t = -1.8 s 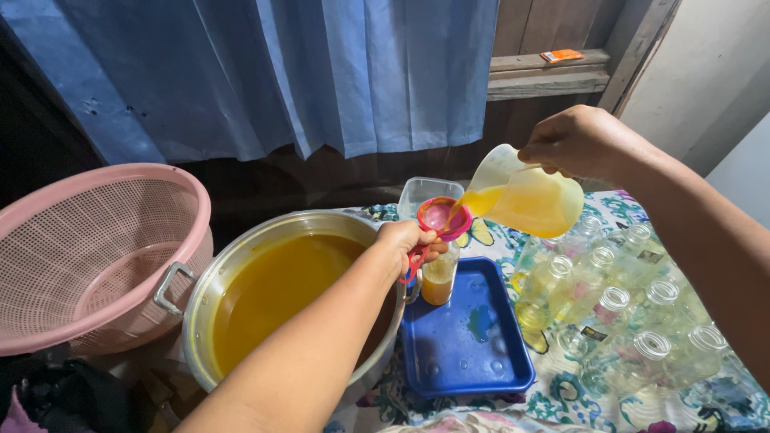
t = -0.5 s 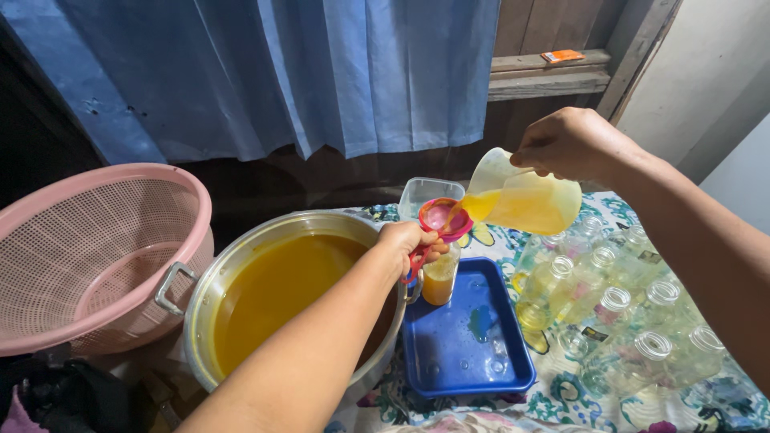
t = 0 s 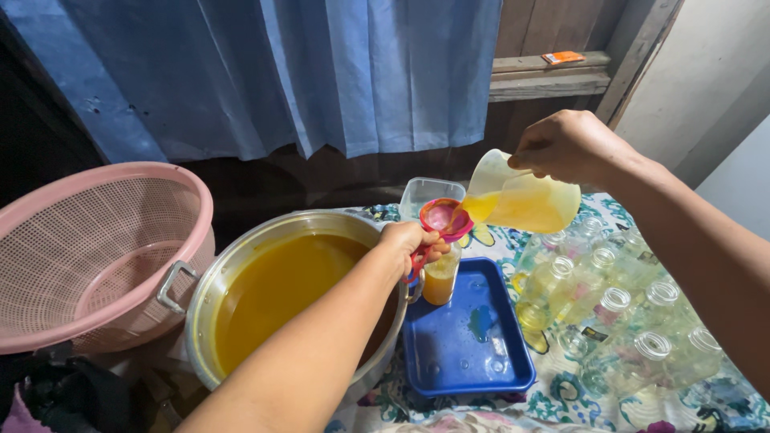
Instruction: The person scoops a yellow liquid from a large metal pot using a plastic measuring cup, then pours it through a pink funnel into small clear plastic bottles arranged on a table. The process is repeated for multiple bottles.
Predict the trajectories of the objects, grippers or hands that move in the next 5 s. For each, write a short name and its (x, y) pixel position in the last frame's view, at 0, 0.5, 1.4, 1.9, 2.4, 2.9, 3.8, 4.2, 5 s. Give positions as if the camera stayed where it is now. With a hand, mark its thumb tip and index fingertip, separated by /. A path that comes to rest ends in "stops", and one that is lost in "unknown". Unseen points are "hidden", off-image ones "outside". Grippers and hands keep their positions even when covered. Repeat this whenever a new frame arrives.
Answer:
translucent plastic measuring cup: (522, 195) (521, 194) (519, 193) (515, 192) (512, 188) (504, 187) (469, 176) (482, 144) (404, 143)
small red strainer: (440, 219) (441, 218) (441, 218) (442, 214) (445, 206) (446, 208) (440, 217) (446, 223) (425, 235)
left hand: (436, 233)/(439, 233) (438, 233)/(440, 235) (437, 233)/(441, 234) (436, 230)/(441, 237) (436, 219)/(438, 228) (435, 220)/(437, 228) (435, 223)/(436, 230) (433, 228)/(431, 230) (412, 152)/(422, 165)
right hand: (513, 163)/(520, 166) (511, 164)/(519, 165) (506, 164)/(513, 163) (501, 165)/(506, 163) (500, 166)/(504, 160) (492, 166)/(497, 161) (485, 188)/(485, 180) (523, 128)/(519, 128) (415, 201)/(420, 182)

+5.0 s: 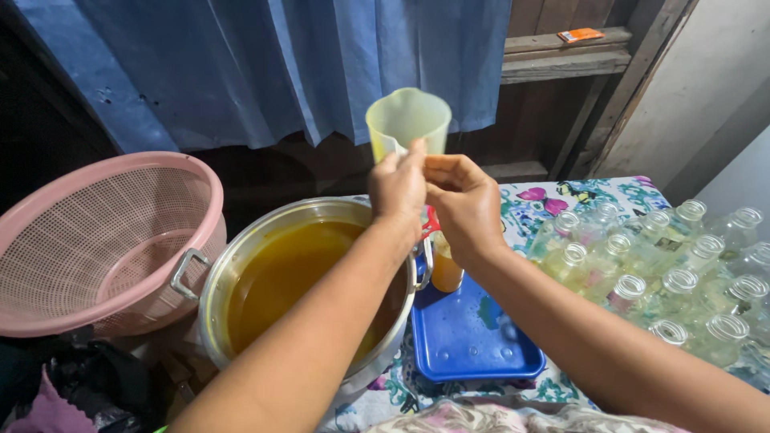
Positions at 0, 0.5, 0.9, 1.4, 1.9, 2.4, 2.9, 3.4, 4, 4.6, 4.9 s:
translucent plastic measuring cup: (409, 126) (388, 139) (375, 143) (336, 215) (315, 249) (332, 235) (355, 187) (356, 207) (313, 251) (349, 243) (365, 208)
small red strainer: (431, 220) (454, 213) (468, 202) (460, 200) (458, 202) (457, 207) (459, 201) (460, 200) (460, 202) (458, 204) (455, 206)
left hand: (417, 136)/(428, 149) (392, 142)/(406, 158) (375, 156)/(382, 168) (315, 213)/(321, 235) (328, 270)/(324, 275) (308, 231)/(310, 237) (326, 177)/(328, 188) (340, 191)/(338, 202) (329, 274)/(321, 272) (331, 229)/(330, 237) (347, 191)/(345, 201)
right hand: (420, 185)/(426, 167) (459, 220)/(456, 231) (485, 206)/(487, 215) (479, 198)/(482, 200) (477, 200)/(480, 201) (472, 199)/(473, 206) (478, 225)/(477, 214) (488, 212)/(484, 211) (492, 214)/(486, 210) (495, 216)/(487, 209) (502, 215)/(496, 211)

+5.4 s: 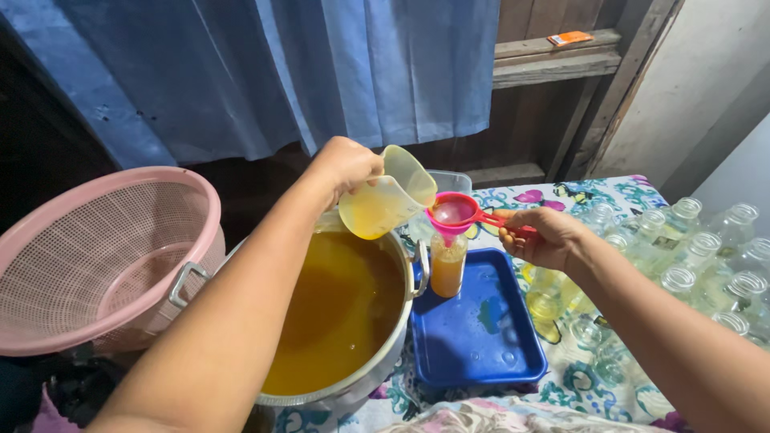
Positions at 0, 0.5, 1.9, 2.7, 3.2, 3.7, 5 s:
translucent plastic measuring cup: (387, 194) (395, 201) (398, 202) (401, 200) (402, 201) (405, 200) (420, 200)
left hand: (378, 169)/(376, 176) (392, 176)/(387, 183) (413, 169)/(395, 170) (420, 169)/(402, 167) (424, 170)/(405, 165) (426, 171)/(410, 168) (434, 182)/(424, 174)
right hand: (508, 223)/(498, 217) (521, 209)/(514, 213) stops

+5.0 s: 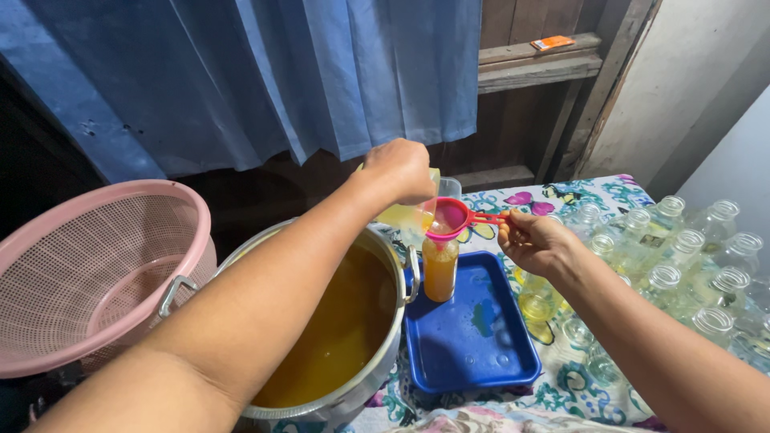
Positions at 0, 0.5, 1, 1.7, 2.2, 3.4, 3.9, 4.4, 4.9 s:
translucent plastic measuring cup: (409, 207) (403, 182) (362, 218) (310, 264) (317, 274) (402, 202) (403, 203) stops
left hand: (422, 189)/(412, 181) (438, 207)/(425, 194) (344, 207)/(346, 217) (303, 267)/(301, 270) (309, 275)/(307, 279) (410, 172)/(399, 171) (416, 174)/(403, 172) (422, 176)/(407, 173) (413, 173)/(404, 172)

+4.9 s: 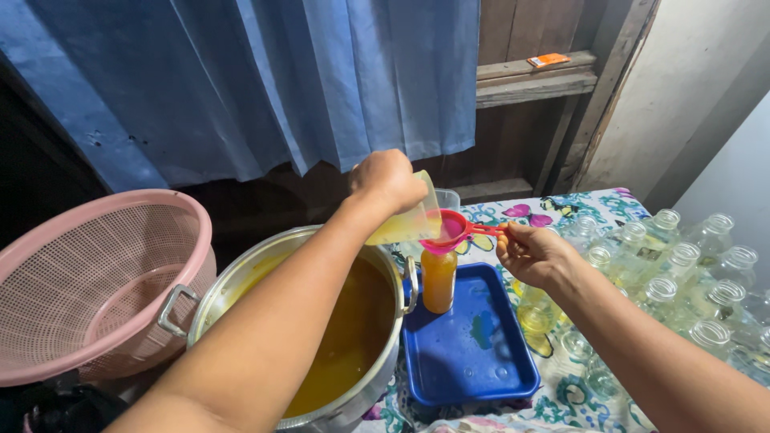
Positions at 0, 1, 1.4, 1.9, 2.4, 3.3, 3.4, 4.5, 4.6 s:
translucent plastic measuring cup: (407, 213) (395, 209) (451, 240) (460, 347) (444, 334) (441, 331) (439, 330) (445, 344) (445, 344)
small red strainer: (448, 226) (447, 220) (496, 284) (474, 310) (479, 329) (483, 334) stops
pink plastic funnel: (440, 241) (440, 241) (440, 241) (440, 241) (440, 241) (457, 205) (470, 199) (478, 319) (478, 319)
clear plastic bottle with yellow liquid: (438, 280) (438, 280) (438, 280) (438, 280) (438, 280) (438, 280) (438, 280) (426, 266) (428, 265)
left hand: (412, 186)/(403, 185) (373, 187)/(372, 201) (427, 216)/(426, 237) (451, 357)/(461, 355) (451, 372)/(451, 365) (445, 384)/(429, 344) (448, 365)/(439, 341) (423, 277)/(425, 265) (423, 276)/(425, 268)
right hand: (513, 222)/(507, 229) (519, 215)/(511, 221) (567, 237)/(556, 248) (524, 339)/(519, 324) (500, 353)/(503, 359) (487, 228)/(480, 216) (497, 224)/(491, 212) (432, 259)/(428, 234) (432, 259)/(428, 239)

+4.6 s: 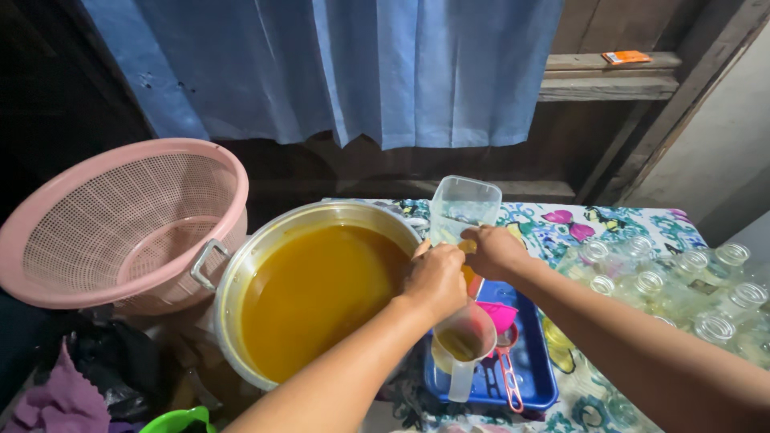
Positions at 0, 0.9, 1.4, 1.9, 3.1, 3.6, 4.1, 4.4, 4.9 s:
pink plastic funnel: (498, 316) (498, 316) (498, 316) (498, 316) (498, 316) (498, 316) (498, 316) (504, 334) (551, 253)
clear plastic bottle with yellow liquid: (470, 267) (495, 232) (584, 202) (588, 205) (631, 209) stops
empty clear plastic bottle: (590, 292) (590, 292) (590, 292) (590, 292) (598, 307) (588, 279) (510, 229) (497, 252) (486, 278)
left hand: (457, 273)/(459, 266) (463, 272)/(453, 270) (491, 258)/(480, 242) (496, 236)/(487, 216) (520, 270)/(514, 267) (551, 281)/(527, 241) (522, 254)/(490, 201) (508, 269)/(484, 218) (494, 300)/(468, 253)
right hand: (466, 256)/(465, 234) (502, 238)/(506, 219) (549, 214)/(553, 196) (543, 210)/(546, 194) (598, 312)/(581, 288) (579, 259)/(571, 242) (545, 202)/(537, 204) (512, 329)/(511, 326) (569, 252)/(563, 252)

